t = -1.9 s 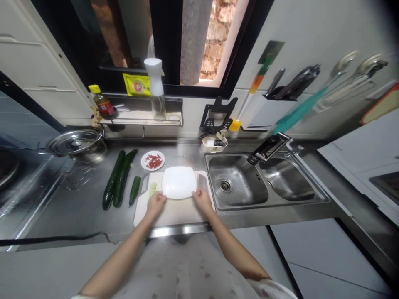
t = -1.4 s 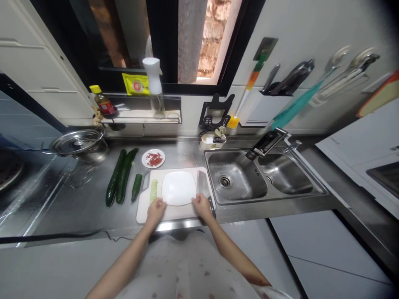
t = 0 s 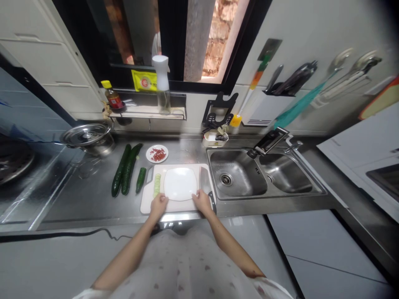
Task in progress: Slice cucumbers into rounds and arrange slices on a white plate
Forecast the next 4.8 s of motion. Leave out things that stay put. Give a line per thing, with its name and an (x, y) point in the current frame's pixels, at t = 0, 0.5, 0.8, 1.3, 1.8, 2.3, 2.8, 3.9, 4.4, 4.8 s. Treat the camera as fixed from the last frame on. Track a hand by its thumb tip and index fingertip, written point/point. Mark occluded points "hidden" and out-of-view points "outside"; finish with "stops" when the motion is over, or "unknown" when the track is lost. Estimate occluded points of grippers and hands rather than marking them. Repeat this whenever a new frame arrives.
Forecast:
thin cucumber slice: hidden hidden hidden hidden (157, 194) (170, 185) (174, 185) stops
left hand: (166, 197)/(166, 197) (157, 197)/(156, 198) (155, 198)/(151, 198) (155, 197)/(152, 195) (158, 193)/(155, 194) (169, 185)/(166, 185) (174, 183)/(171, 183) (177, 184)/(174, 176) stops
right hand: (194, 195)/(195, 194) (196, 194)/(198, 193) (198, 194)/(198, 192) (197, 196)/(196, 196) (196, 195)/(195, 196) (184, 184)/(181, 182) (179, 182)/(178, 185) stops

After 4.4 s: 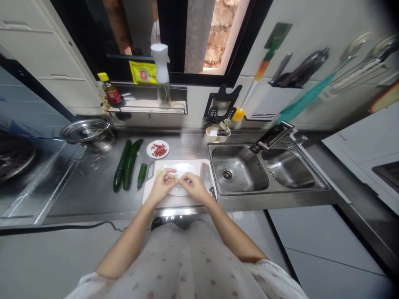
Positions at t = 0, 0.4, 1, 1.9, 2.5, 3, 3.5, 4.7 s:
thin cucumber slice: (177, 179) (177, 179) (180, 172) (181, 170) stops
left hand: (179, 180)/(176, 172) (179, 179)/(176, 172) (177, 175)/(179, 171) (180, 171)/(180, 171) (179, 168)/(180, 167) (179, 168)/(180, 167) (175, 168)/(176, 167) (159, 189)/(154, 188)
right hand: (180, 180)/(180, 182) (181, 180)/(180, 182) (183, 176)/(182, 179) (182, 175)/(182, 175) (182, 172)/(181, 171) (184, 172)/(183, 173) (185, 173)/(184, 173) (187, 184)/(185, 182)

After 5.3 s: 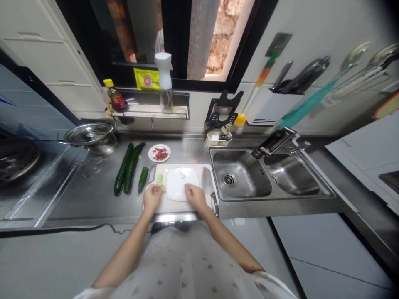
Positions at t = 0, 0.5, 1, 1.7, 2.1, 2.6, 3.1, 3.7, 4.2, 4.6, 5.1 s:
thin cucumber slice: (163, 189) (175, 185) (174, 183) (176, 182) (178, 181) (180, 176) stops
left hand: (162, 188)/(160, 188) (174, 185)/(170, 182) (172, 180)/(173, 182) (178, 182)/(175, 175) (179, 181)/(176, 173) (179, 177)/(177, 175) (179, 175)/(178, 174) stops
right hand: (187, 188)/(184, 185) (178, 182)/(176, 178) (179, 181)/(178, 183) (181, 181)/(180, 183) (181, 181)/(180, 183) (183, 177)/(182, 180) (185, 173)/(184, 173) stops

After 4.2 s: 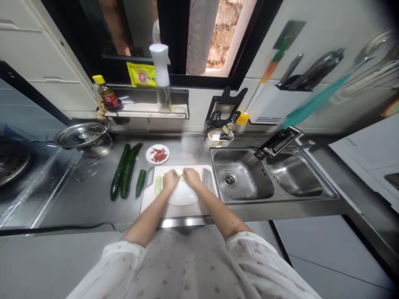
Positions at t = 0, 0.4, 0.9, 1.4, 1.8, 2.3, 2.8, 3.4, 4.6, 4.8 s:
left hand: (176, 176)/(177, 176) (177, 176)/(177, 176) (177, 176)/(176, 175) (178, 177)/(178, 175) (179, 176)/(179, 175) (179, 180)/(182, 178) (178, 179)/(181, 175) (177, 178)/(181, 173) (176, 188)/(180, 186) (172, 194)/(175, 191)
right hand: (184, 173)/(184, 174) (184, 173)/(184, 174) (184, 174)/(184, 173) (188, 176)/(187, 176) (187, 175)/(187, 175) (184, 180)/(183, 179) (185, 180)/(185, 179) (186, 178)/(186, 177) (188, 192)/(187, 191) (189, 197)/(187, 197)

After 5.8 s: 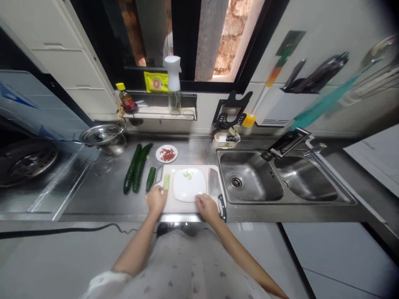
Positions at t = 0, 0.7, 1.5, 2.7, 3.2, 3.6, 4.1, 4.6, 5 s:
thin cucumber slice: (163, 190) (172, 183) (186, 180) (193, 179) (199, 181) stops
left hand: (165, 190)/(162, 190) (171, 181)/(169, 180) (181, 176)/(180, 175) (195, 179)/(191, 169) (197, 179)/(197, 175) (195, 184)/(196, 180) stops
right hand: (198, 198)/(195, 199) (195, 191)/(191, 190) (189, 179)/(186, 180) (197, 179)/(196, 182) (202, 181)/(200, 183) (201, 185)/(200, 186) stops

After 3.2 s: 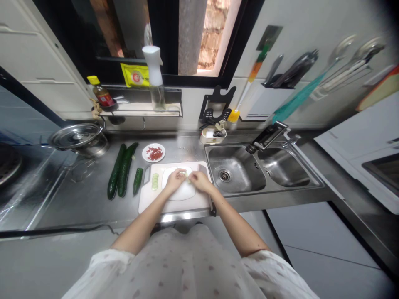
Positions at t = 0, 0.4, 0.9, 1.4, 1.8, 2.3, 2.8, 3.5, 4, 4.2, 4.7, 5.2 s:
left hand: (186, 177)/(186, 172) (184, 181)/(186, 177) (184, 180)/(186, 177) (185, 180)/(186, 178) (185, 179)/(186, 177) (186, 178)/(186, 177) (186, 178)/(186, 176) (185, 177)/(186, 176) (185, 177)/(186, 176) (182, 179)/(182, 178) (166, 188)/(167, 188) (153, 192)/(153, 189)
right hand: (191, 178)/(189, 180) (190, 181)/(190, 183) (190, 181)/(190, 182) (191, 186)/(191, 185) (190, 184)/(191, 185) (190, 183)/(191, 183) (190, 183)/(191, 183) (190, 183)/(191, 183) (191, 184)/(191, 182) (192, 188)/(191, 186) (182, 196)/(183, 197) (179, 197)/(180, 200)

